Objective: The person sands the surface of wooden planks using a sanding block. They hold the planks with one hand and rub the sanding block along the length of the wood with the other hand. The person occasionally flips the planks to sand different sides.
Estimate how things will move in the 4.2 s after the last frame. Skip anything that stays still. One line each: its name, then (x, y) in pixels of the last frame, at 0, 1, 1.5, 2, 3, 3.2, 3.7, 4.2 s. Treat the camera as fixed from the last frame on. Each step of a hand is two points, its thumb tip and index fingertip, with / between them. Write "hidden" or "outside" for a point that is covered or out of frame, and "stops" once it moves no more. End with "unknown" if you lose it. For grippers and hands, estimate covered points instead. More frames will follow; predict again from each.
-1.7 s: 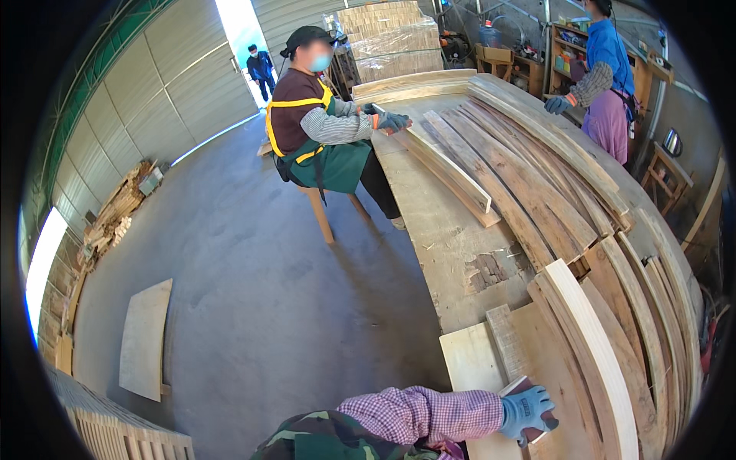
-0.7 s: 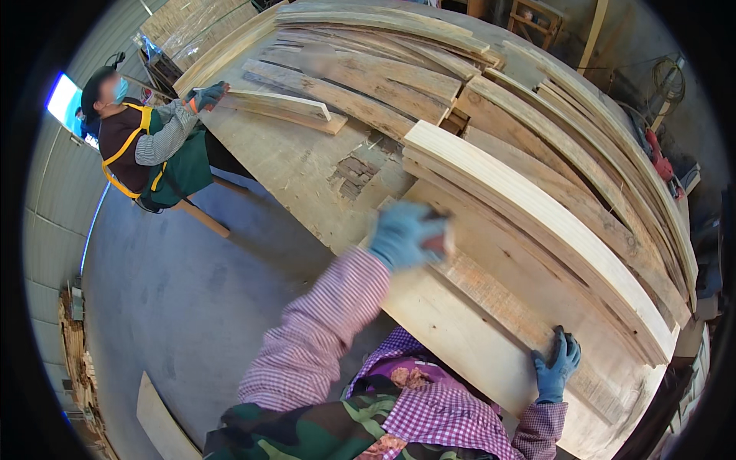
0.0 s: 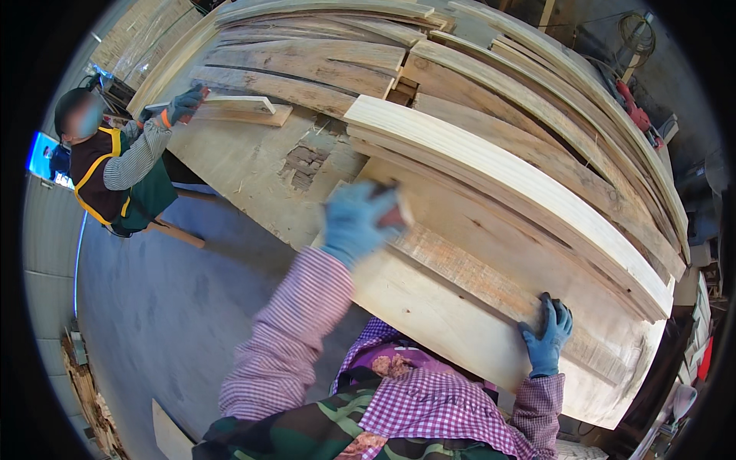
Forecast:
dark red sanding block: (389, 209) (391, 257) (427, 260) (435, 254) (469, 270) (450, 264) (509, 293) (457, 262)
rough wooden plank with a dark knot: hidden (476, 277) (480, 282) (491, 288) (470, 290) (470, 290) (479, 276) (480, 274)
left hand: (401, 236)/(402, 196) (418, 273)/(401, 228) (450, 269)/(438, 226) (459, 262)/(448, 228) (449, 255)/(444, 215) (385, 257)/(381, 225) (397, 224)/(381, 181) (389, 209)/(380, 182)

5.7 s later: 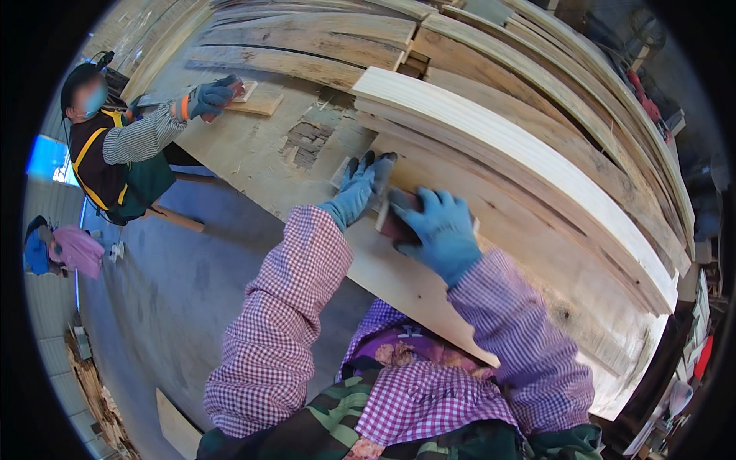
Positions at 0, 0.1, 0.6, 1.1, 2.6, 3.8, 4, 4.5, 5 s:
dark red sanding block: (412, 220) (430, 246) (429, 240) (422, 226) (484, 268) hidden hidden (545, 281) (571, 299)
rough wooden plank with a dark knot: (474, 255) (472, 259) (477, 258) (520, 281) (531, 285) (480, 273) (499, 277) (515, 279) (511, 276)
left hand: (389, 171)/(391, 159) (391, 172)/(395, 158) (393, 171)/(395, 160) (375, 156)/(370, 145) (373, 190)/(381, 155) (427, 258)/(415, 210) (448, 258)/(445, 207) (470, 265)/(467, 211) (468, 263)/(465, 211)
right hand: (404, 253)/(400, 211) (422, 273)/(420, 229) (417, 268)/(418, 220) (406, 250)/(414, 209) (465, 286)/(487, 253) (580, 327)/(610, 316) (593, 321)/(613, 305) (528, 297)/(554, 267) (587, 321)/(613, 308)

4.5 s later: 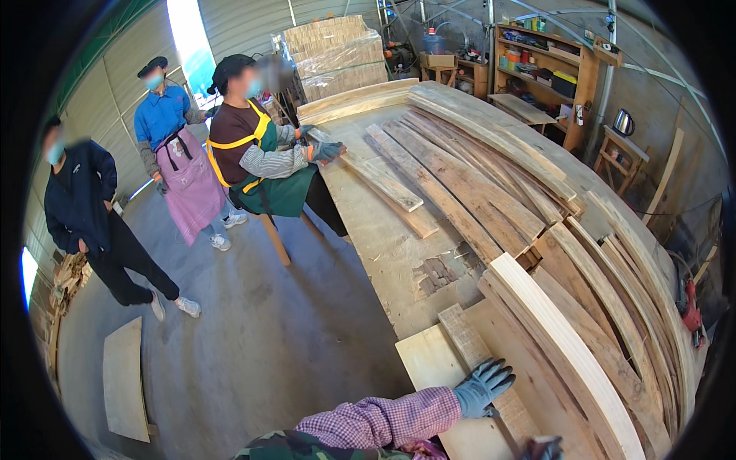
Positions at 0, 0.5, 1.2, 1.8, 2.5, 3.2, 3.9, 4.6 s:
dark red sanding block: (541, 449) outside outside outside outside outside outside hidden
rough wooden plank with a dark knot: (523, 430) (520, 428) (514, 416) (511, 416) (518, 439) (517, 437) (516, 440) (516, 428)
left hand: (492, 415)/(512, 376) (492, 413)/(510, 376) (490, 412)/(510, 376) (492, 410)/(510, 375) (476, 404)/(503, 369) (475, 401)/(501, 365) (472, 397)/(499, 363) (482, 410)/(505, 372)
right hand: (522, 457)/(553, 440) outside outside outside outside outside outside unknown

